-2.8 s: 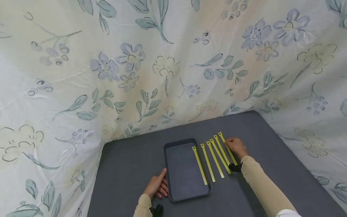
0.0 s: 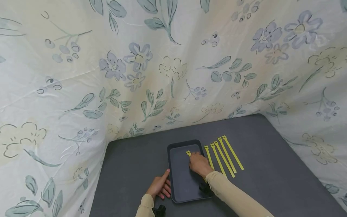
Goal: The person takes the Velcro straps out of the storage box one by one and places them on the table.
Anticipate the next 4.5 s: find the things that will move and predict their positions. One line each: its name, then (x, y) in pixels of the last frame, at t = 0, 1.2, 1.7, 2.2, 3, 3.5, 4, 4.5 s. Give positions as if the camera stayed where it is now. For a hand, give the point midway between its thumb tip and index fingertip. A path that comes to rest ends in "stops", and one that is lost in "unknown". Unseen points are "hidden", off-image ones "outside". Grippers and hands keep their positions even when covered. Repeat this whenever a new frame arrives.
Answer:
yellow Velcro strap: (197, 169) (195, 174) (189, 173) (188, 167) (191, 158) (196, 153) (206, 148) (217, 146)
right hand: (194, 162) (191, 170) (187, 167) (186, 160) (188, 151) (193, 145) (204, 140) (214, 137)

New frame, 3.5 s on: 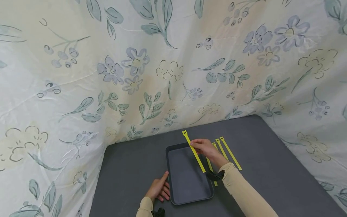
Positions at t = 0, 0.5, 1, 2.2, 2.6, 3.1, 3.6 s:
yellow Velcro strap: (195, 152) (204, 147) (214, 145) (232, 146) (236, 150) (236, 150) hidden
right hand: (191, 145) (201, 140) (211, 137) (231, 139) (235, 143) (235, 145) unknown

